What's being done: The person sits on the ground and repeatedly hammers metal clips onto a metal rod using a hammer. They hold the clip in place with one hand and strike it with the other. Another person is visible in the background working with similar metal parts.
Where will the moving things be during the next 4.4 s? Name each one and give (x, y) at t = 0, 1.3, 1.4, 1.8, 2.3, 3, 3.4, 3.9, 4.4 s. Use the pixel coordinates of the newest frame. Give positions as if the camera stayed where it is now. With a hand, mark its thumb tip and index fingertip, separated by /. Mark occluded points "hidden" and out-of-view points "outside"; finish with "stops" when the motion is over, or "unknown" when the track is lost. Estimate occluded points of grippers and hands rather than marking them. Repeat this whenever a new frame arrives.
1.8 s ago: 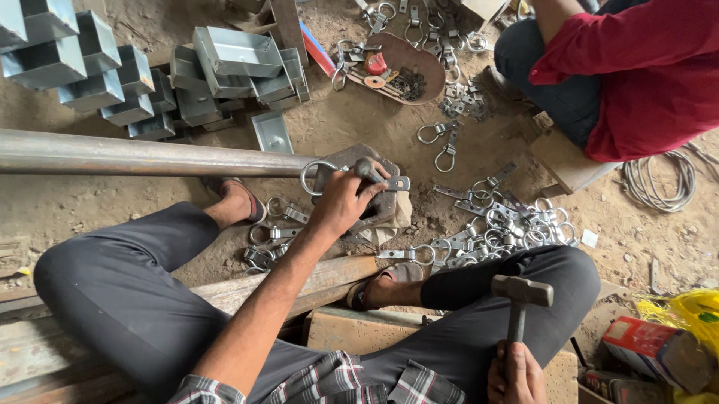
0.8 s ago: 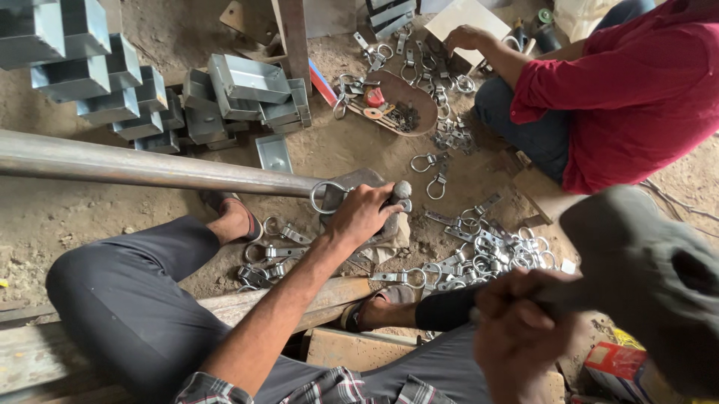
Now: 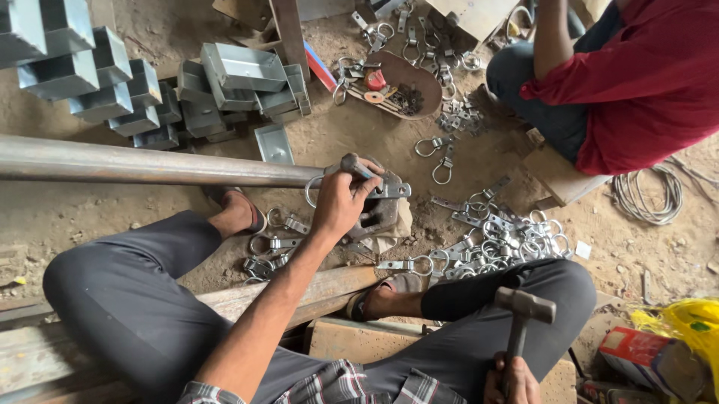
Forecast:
small sledge hammer: (520, 321) (564, 139) (428, 155) (512, 294) (502, 314) (484, 298) (528, 172) (496, 214) (509, 316)
steel punch chisel: (361, 169) (393, 169) (397, 166) (372, 162) (363, 174) (382, 176) (388, 174) (384, 173) (360, 181)
metal strap clip with ring: (382, 190) (328, 194) (326, 191) (385, 191) (388, 188) (396, 190) (331, 192) (324, 197) (385, 188)
left hand: (378, 180)/(376, 174) (395, 183)/(388, 172) (398, 183)/(392, 174) (384, 179)/(381, 180) (383, 185)/(380, 177) (390, 186)/(382, 182) (391, 187)/(386, 177) (395, 185)/(385, 182) (381, 187)/(378, 178)
right hand: (523, 357)/(497, 364) (510, 191)/(490, 188) (421, 195)/(433, 194) (512, 333)/(500, 333) (504, 353)/(486, 359) (483, 332)/(471, 341) (527, 242)/(502, 250) (498, 263)/(488, 281) (516, 350)/(495, 362)

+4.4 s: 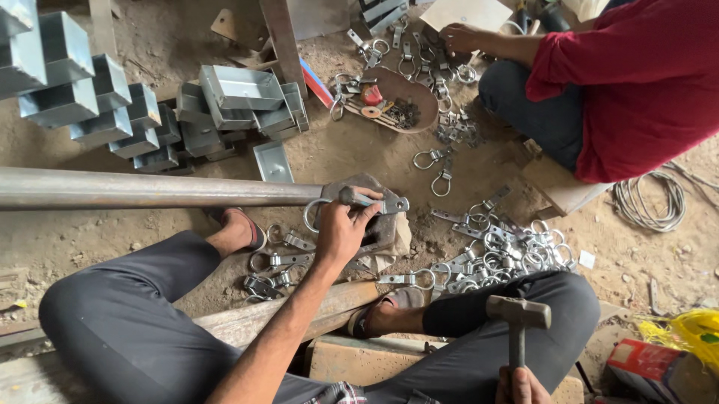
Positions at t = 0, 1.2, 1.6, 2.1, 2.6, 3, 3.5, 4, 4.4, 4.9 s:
small sledge hammer: (517, 330) (694, 308) (477, 274) (512, 327) (504, 327) (476, 300) (434, 172) (526, 337) (526, 327) (528, 326)
steel punch chisel: (358, 199) (397, 202) (387, 199) (361, 184) (368, 176) (392, 183) (392, 186) (357, 186) (363, 188) (372, 189)
metal strap clip with ring: (384, 205) (329, 215) (324, 214) (383, 202) (388, 203) (330, 216) (327, 223) (385, 204) (392, 202) (399, 200)
left hand: (380, 204)/(376, 195) (396, 215)/(387, 199) (390, 209)/(382, 205) (380, 194)/(376, 187) (383, 191)/(380, 187) (397, 201)/(384, 188) (396, 203)/(388, 199) (379, 194)/(375, 189) (385, 198)/(380, 191) (391, 200)/(389, 192)
right hand: (525, 366)/(504, 378) (544, 280)/(532, 280) (486, 309)/(489, 303) (521, 364)/(504, 357) (515, 364)/(496, 369) (483, 337)/(481, 340) (441, 219)/(440, 232) (541, 371)/(519, 375) (534, 366)/(508, 379) (538, 364)/(511, 375)

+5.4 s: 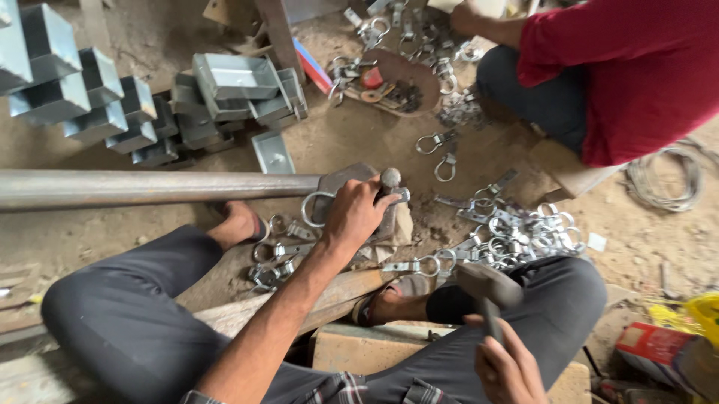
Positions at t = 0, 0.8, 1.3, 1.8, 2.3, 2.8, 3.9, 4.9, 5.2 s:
small sledge hammer: (490, 305) (475, 217) (531, 321) (503, 315) (492, 320) (543, 329) (542, 323) (527, 322) (529, 322)
steel punch chisel: (388, 183) (377, 179) (373, 304) hidden hidden hidden hidden hidden (365, 380)
metal strap clip with ring: (328, 206) (307, 217) (359, 194) (359, 194) (359, 194) (359, 194) (346, 201) (341, 196) (341, 196)
left hand: (398, 198)/(388, 185) (387, 189)/(375, 178) (365, 314)/(379, 285) (347, 314)/(363, 288) (349, 271)/(366, 228) (321, 247)/(324, 226) (305, 216)/(309, 208) (347, 303)/(340, 304) (352, 388)/(343, 364)
right hand: (491, 341)/(475, 325) (483, 262)/(473, 284) (529, 360)/(516, 378) (505, 355)/(487, 373) (490, 361)/(472, 368) (555, 359)/(534, 371) (557, 359)/(537, 366) (535, 356)/(513, 372) (539, 355)/(515, 373)

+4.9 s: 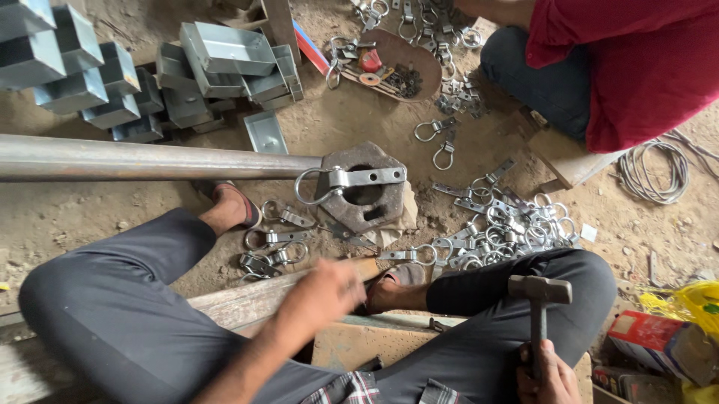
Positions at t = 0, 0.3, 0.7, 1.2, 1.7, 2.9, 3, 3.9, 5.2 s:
steel punch chisel: hidden (372, 368) (369, 357) (371, 361) (372, 354) (321, 170) (307, 157) (360, 153) (396, 151)
left hand: (356, 289)/(348, 289) (359, 376)/(349, 352) (360, 367)/(362, 351) (368, 371)/(363, 357) (369, 370)/(363, 351) (318, 166)/(323, 169) (307, 152)/(312, 149) (374, 161)/(361, 146) (409, 165)/(404, 152)
right hand: (547, 342)/(524, 358) (552, 341)/(526, 359) (551, 339)/(524, 355) (551, 337)/(523, 356) (551, 338)/(524, 358) (551, 339)/(522, 357) (549, 338)/(520, 355) (544, 334)/(516, 354) (542, 326)/(516, 351)

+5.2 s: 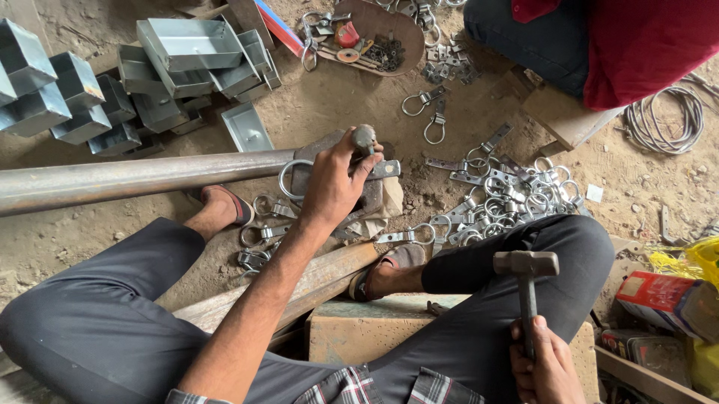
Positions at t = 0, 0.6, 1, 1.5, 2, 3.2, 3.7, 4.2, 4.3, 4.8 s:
small sledge hammer: (526, 283) (527, 281) (528, 280) (528, 281) (482, 237) (557, 314) (549, 302) (543, 303) (542, 301) (462, 238)
steel punch chisel: (364, 141) (366, 144) (367, 142) (371, 145) (379, 147) (318, 146) (342, 154) (345, 152) (348, 152) (356, 160)
left hand: (379, 154)/(374, 142) (382, 156)/(378, 140) (382, 156)/(377, 139) (385, 157)/(378, 143) (387, 156)/(382, 137) (341, 152)/(340, 147) (361, 159)/(359, 154) (362, 159)/(360, 155) (363, 157)/(361, 156) (373, 168)/(370, 159)
right hand: (538, 309)/(513, 337) (538, 307)/(517, 335) (538, 308)/(516, 334) (538, 307)/(517, 335) (483, 279)/(467, 294) (547, 330)/(524, 335) (557, 343)/(526, 350) (549, 345)/(521, 354) (549, 341)/(519, 352) (467, 281)/(458, 298)

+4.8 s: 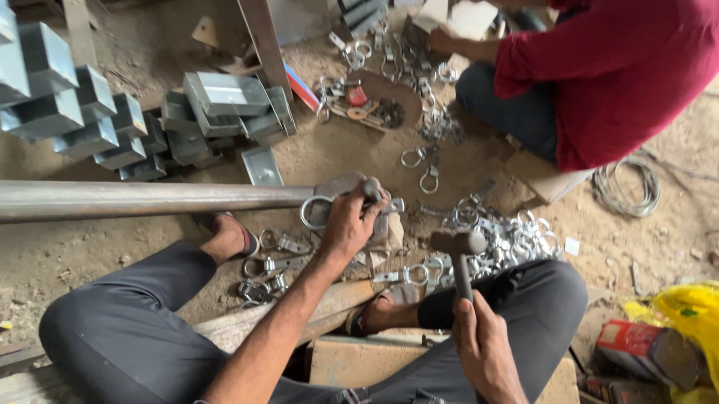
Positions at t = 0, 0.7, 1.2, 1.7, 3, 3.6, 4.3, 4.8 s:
small sledge hammer: (460, 261) (467, 252) (527, 325) (516, 324) (510, 261) (519, 326) stops
steel punch chisel: (372, 192) (371, 191) (352, 186) (364, 180) (375, 188) (351, 194) (355, 192) (358, 191)
left hand: (386, 199)/(384, 192) (384, 199)/(385, 188) (366, 189)/(367, 185) (378, 186)/(376, 184) (384, 193)/(385, 186) (367, 196)/(369, 193) stops
right hand: (464, 298)/(456, 315) (474, 303)/(465, 312) (535, 361)/(507, 369) (529, 364)/(502, 377) (524, 324)/(508, 307) (526, 364)/(504, 374) stops

